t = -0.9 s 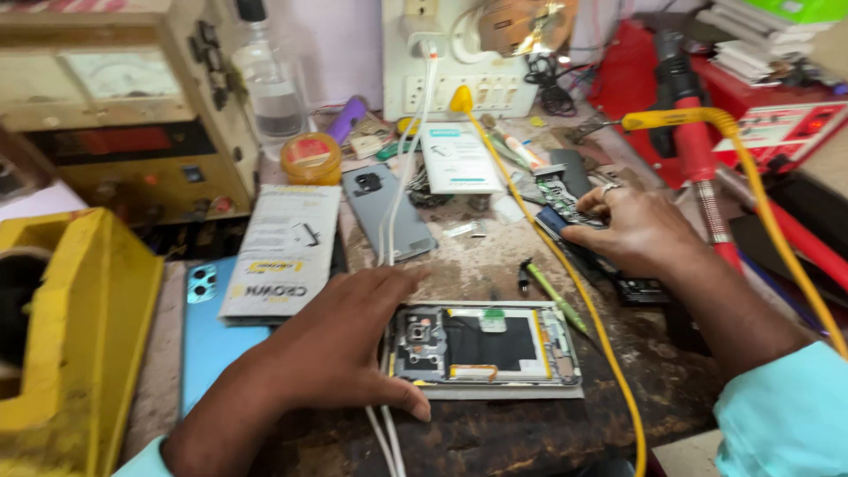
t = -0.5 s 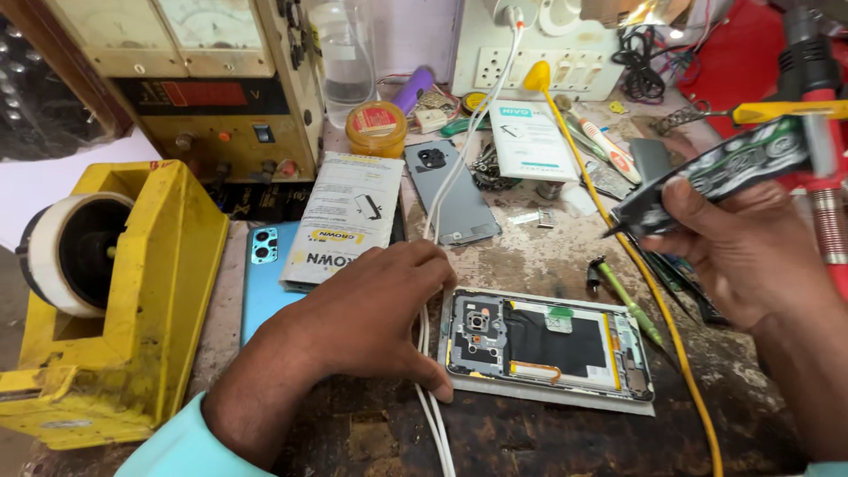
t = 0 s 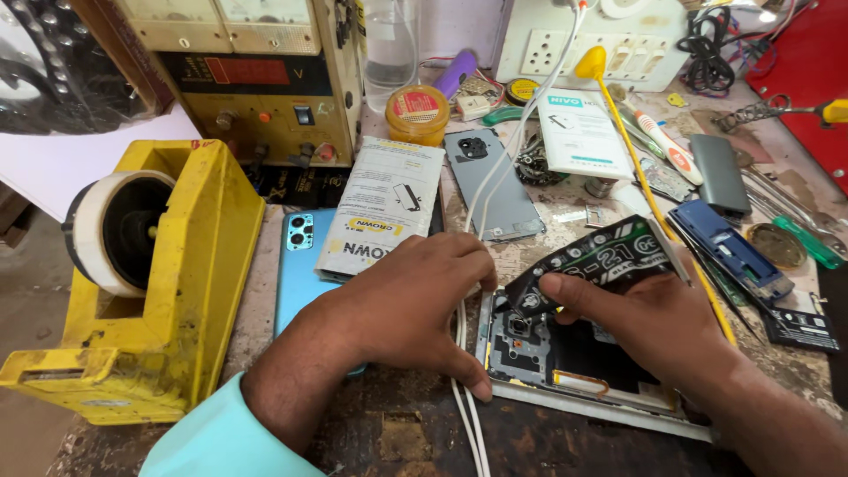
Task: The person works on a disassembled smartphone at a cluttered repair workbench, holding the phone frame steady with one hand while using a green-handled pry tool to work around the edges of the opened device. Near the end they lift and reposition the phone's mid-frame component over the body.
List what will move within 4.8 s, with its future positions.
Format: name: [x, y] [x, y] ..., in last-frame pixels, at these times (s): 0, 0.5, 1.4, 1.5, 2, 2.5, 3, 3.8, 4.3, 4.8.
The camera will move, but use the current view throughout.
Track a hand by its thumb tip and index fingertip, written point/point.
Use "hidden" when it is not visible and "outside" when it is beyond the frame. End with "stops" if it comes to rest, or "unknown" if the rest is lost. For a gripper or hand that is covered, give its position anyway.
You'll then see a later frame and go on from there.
black and green glue tube: [596, 261] [597, 262] [597, 266] [597, 262] [598, 271] [596, 273] [604, 277] [595, 273] [595, 284] [591, 285]
left hand: [480, 399]/[483, 291] [480, 400]/[488, 291] [478, 399]/[486, 289] [478, 400]/[486, 290] [479, 397]/[485, 278] stops
right hand: [550, 285]/[563, 289] [556, 283]/[563, 284] [551, 282]/[561, 291] [551, 281]/[564, 296] [554, 284]/[564, 279] [554, 296]/[561, 277] [560, 294]/[560, 281] [554, 289]/[555, 271] [554, 301]/[561, 285] [551, 296]/[556, 281]

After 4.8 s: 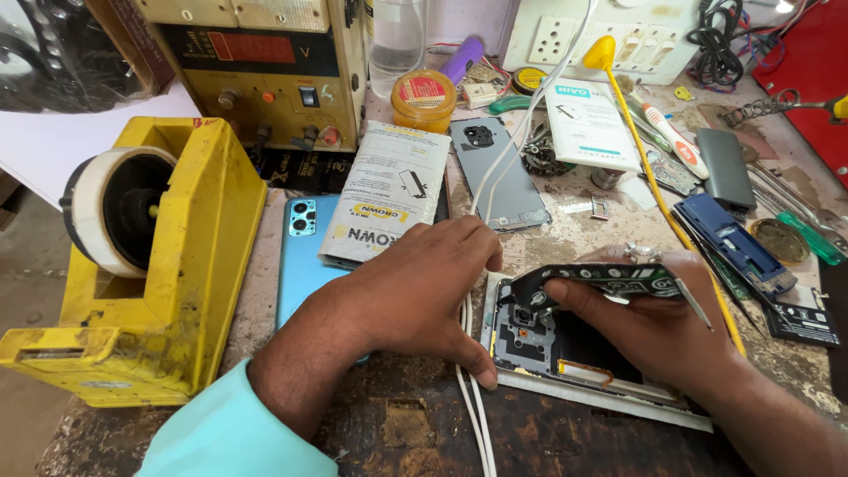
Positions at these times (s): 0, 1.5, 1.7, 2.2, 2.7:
black and green glue tube: [599, 280] [607, 259] [613, 259] [616, 257] [631, 231]
left hand: [486, 387]/[490, 266] [483, 392]/[489, 278] [484, 391]/[490, 279] [484, 389]/[490, 277] [568, 280]/[549, 229]
right hand: [558, 290]/[563, 276] [565, 273]/[569, 261] [570, 271]/[574, 258] [572, 270]/[578, 261] [614, 242]/[594, 222]

